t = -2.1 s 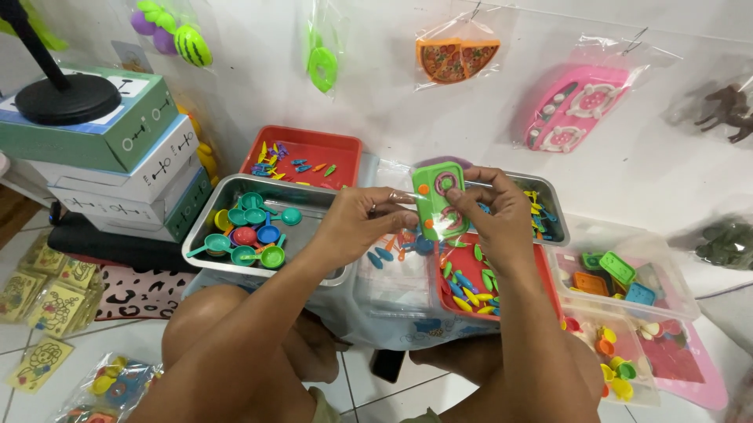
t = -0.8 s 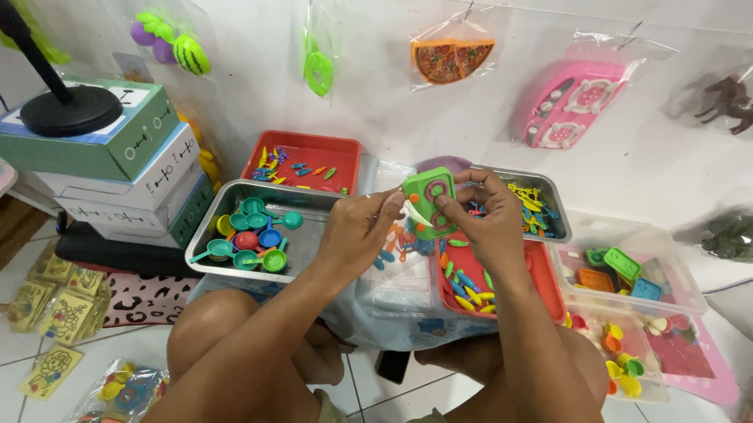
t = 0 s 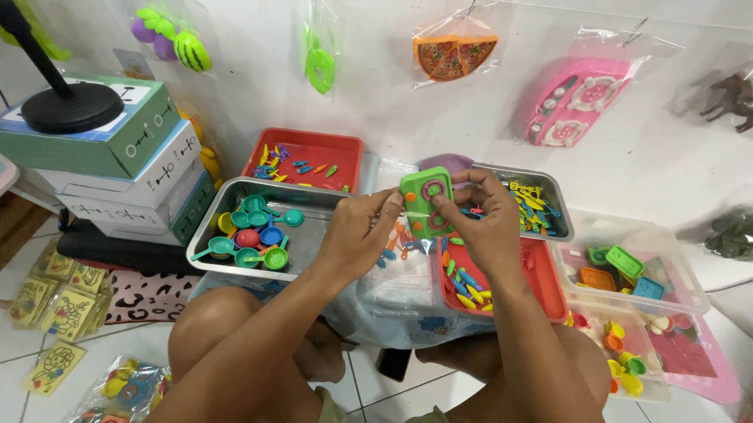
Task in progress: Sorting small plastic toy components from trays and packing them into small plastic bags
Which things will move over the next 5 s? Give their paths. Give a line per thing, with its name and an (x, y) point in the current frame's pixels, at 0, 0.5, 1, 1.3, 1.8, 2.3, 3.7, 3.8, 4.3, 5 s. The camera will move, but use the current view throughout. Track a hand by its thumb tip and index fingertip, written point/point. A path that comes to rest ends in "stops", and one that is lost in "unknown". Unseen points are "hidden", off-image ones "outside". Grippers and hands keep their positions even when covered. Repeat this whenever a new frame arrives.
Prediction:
green toy stove: (428, 202) (433, 204) (437, 210) (439, 213) (428, 218) (424, 204) (420, 211) (423, 228) (419, 221) (430, 221)
clear plastic bag: (408, 215) (415, 214) (420, 214) (425, 215) (423, 212) (420, 200) (421, 199) (424, 197) (429, 186) (445, 180)
left hand: (395, 196)/(406, 194) (410, 216)/(418, 198) (413, 232)/(423, 211) (406, 217)/(426, 211) (390, 194)/(411, 199) (403, 208)/(409, 179) (410, 223)/(412, 200) (418, 236)/(420, 202) (413, 230)/(401, 166) (421, 238)/(422, 232)
right hand: (433, 200)/(448, 179) (441, 203)/(455, 178) (440, 208)/(450, 182) (446, 210)/(453, 186) (426, 217)/(425, 197) (423, 215)/(473, 147) (440, 200)/(447, 193) (443, 199)/(450, 192) (427, 219)/(431, 202) (438, 207)/(438, 195)

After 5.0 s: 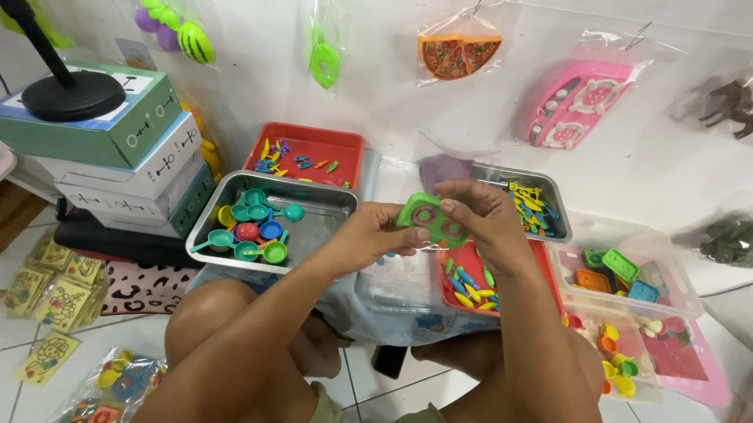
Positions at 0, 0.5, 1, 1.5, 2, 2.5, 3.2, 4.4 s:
green toy stove: (433, 220) (436, 235) (432, 229) (419, 266) (402, 238) (350, 208) (340, 213) (390, 265)
clear plastic bag: (449, 179) (452, 189) (457, 182) (464, 190) (409, 134) (386, 151) (364, 150) (417, 194)
bunch of orange toy utensils: (402, 241) (402, 241) (402, 241) (402, 241) (402, 241) (402, 241) (383, 231) (426, 201)
left hand: (424, 236)/(424, 230) (428, 255)/(428, 242) (423, 254)/(425, 237) (427, 254)/(436, 238) (401, 192)/(405, 168) (361, 147)/(375, 139) (358, 152)/(368, 147) (412, 195)/(411, 170)
right hand: (442, 206)/(441, 193) (441, 205)/(449, 197) (448, 199)/(453, 190) (459, 191)/(466, 186) (413, 233)/(411, 222) (418, 222)/(418, 200) (398, 242)/(394, 238) (479, 178)/(435, 185)

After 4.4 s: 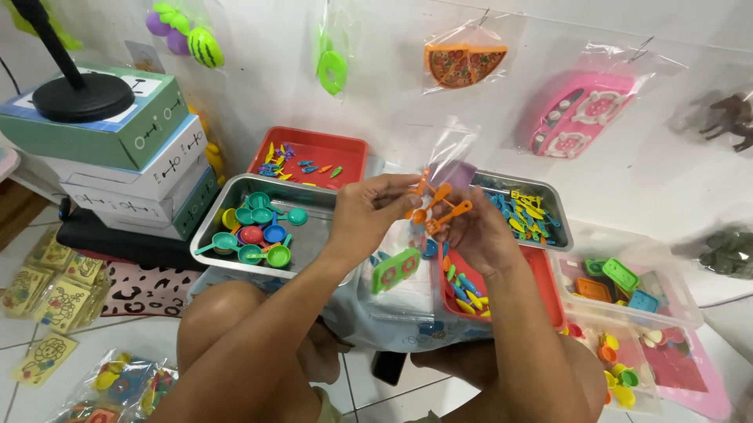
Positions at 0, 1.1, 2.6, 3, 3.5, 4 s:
green toy stove: (395, 269) (404, 250) (399, 271) (404, 264) (424, 286) (427, 279)
clear plastic bag: (424, 200) (431, 222) (418, 235) (423, 227) (450, 219) (454, 208)
bunch of orange toy utensils: (437, 206) (514, 191) (429, 220) (430, 214) (455, 208) (444, 215)
left hand: (418, 200)/(418, 177) (431, 217)/(438, 210) (433, 215)/(436, 206) (427, 210)/(431, 193) (437, 243)/(442, 235) (436, 247)/(441, 239)
right hand: (483, 186)/(440, 192) (545, 196)/(556, 186) (445, 215)/(444, 211) (432, 219)/(437, 206) (464, 205)/(466, 199) (458, 199)/(462, 194)

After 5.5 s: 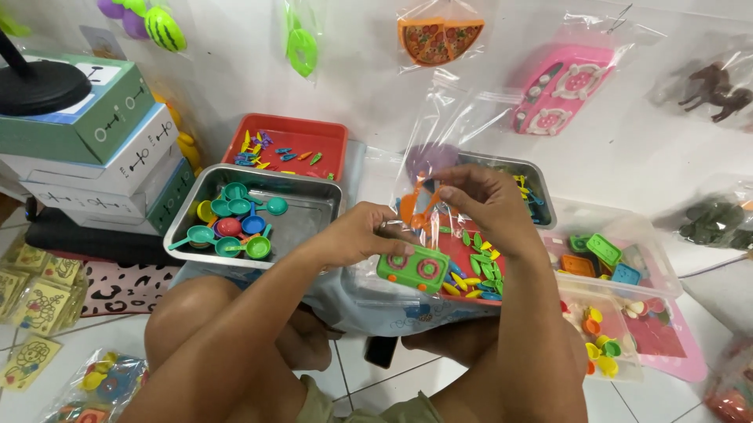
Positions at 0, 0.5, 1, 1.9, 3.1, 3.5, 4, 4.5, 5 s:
green toy stove: (413, 267) (419, 243) (416, 241) (413, 232) (405, 220) (404, 220) (407, 221) (406, 239) (358, 223)
clear plastic bag: (447, 176) (458, 151) (462, 149) (457, 136) (424, 188) (436, 182) (430, 186) (412, 195) (360, 176)
bunch of orange toy utensils: (420, 204) (423, 206) (417, 203) (421, 200) (430, 209) (428, 205) (409, 207) (389, 209) (366, 211)
left hand: (409, 255)/(412, 235) (406, 254)/(413, 229) (403, 249)/(414, 221) (403, 241)/(411, 207) (396, 247)/(402, 221) (395, 247)/(403, 223) (398, 244)/(406, 218) (405, 237)/(411, 192) (358, 148)/(372, 141)
right hand: (441, 195)/(439, 180) (432, 198)/(438, 181) (430, 199)/(436, 182) (450, 187)/(448, 175) (436, 202)/(438, 192) (446, 190)/(450, 177) (432, 208)/(434, 195) (427, 191)/(427, 165) (421, 184)/(408, 178)

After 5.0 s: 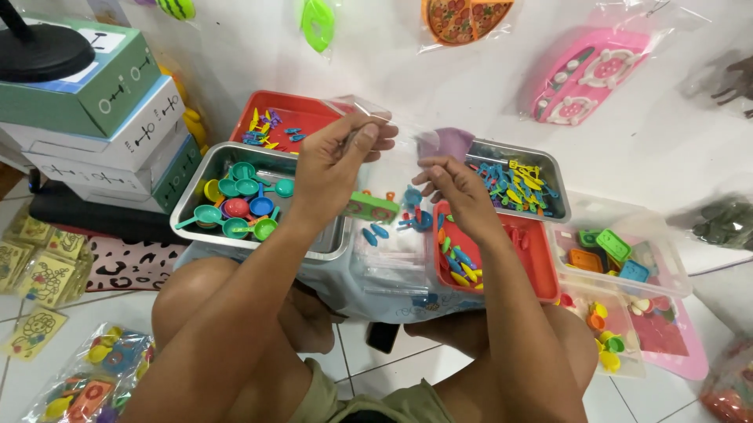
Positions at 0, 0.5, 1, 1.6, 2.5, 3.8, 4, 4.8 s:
green toy stove: (371, 208) (351, 202) (366, 197) (424, 238) (386, 243) (398, 243) (387, 234) (412, 236)
clear plastic bag: (374, 159) (355, 156) (365, 143) (424, 180) (406, 195) (411, 186) (398, 188) (442, 174)
bunch of orange toy utensils: (379, 195) (357, 190) (375, 187) hidden hidden hidden hidden hidden
blue toy pot: (412, 197) (404, 198) (469, 152) (441, 182) (486, 152) (407, 162) (402, 157) (433, 171)
left hand: (373, 128)/(388, 121) (363, 130)/(373, 122) (377, 129)/(395, 118) (414, 153)/(426, 141) (437, 176)/(437, 159) (420, 161)/(418, 138) (418, 160)/(416, 130) (432, 214)/(437, 198)
right hand: (435, 169)/(421, 162) (404, 186)/(410, 179) (469, 145)/(459, 145) (440, 178)/(442, 167) (491, 141)/(507, 153) (425, 169)/(494, 108) (417, 183)/(418, 176) (463, 156)/(461, 145)

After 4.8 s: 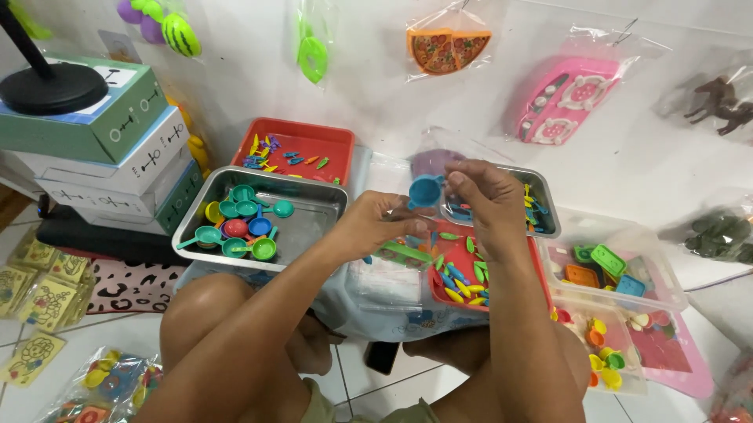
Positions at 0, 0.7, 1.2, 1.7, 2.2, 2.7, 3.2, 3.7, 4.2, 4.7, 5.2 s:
green toy stove: (406, 253) (424, 267) (419, 244) (410, 231) (400, 214) (380, 215) (376, 215) (401, 249) (380, 247) stops
clear plastic bag: (433, 194) (459, 190) (440, 152) (440, 132) (424, 121) (419, 121) (408, 125) (430, 191) (406, 204) (404, 206) (401, 215)
bunch of orange toy utensils: hidden hidden (434, 218) (423, 211) (413, 193) (393, 191) (389, 193) hidden hidden hidden hidden
blue toy pot: (425, 192) (440, 202) (411, 212) (396, 195) (385, 187) (367, 180) (364, 185) (396, 222) (383, 233) (387, 238) (392, 237)
small blue toy pan: (411, 237) (411, 237) (411, 237) (411, 237) (411, 237) (421, 226) (432, 214) (445, 200) (453, 186) (447, 174) (443, 189)
left hand: (425, 231)/(429, 217) (429, 265)/(442, 240) (420, 236)/(425, 216) (416, 217)/(411, 196) (407, 204)/(404, 183) (387, 198)/(387, 175) (384, 203)/(383, 182) (411, 241)/(415, 224) (410, 191)/(414, 182) (418, 198)/(420, 186) (416, 202)/(423, 190)
right hand: (452, 178)/(450, 167) (483, 160)/(479, 156) (443, 180)/(447, 165) (444, 176)/(444, 168) (475, 164)/(449, 148) (410, 237)/(408, 233) (406, 229)/(404, 225) (456, 193)/(456, 182) (468, 175)/(468, 164) (469, 172)/(467, 167) (460, 175)/(455, 174)

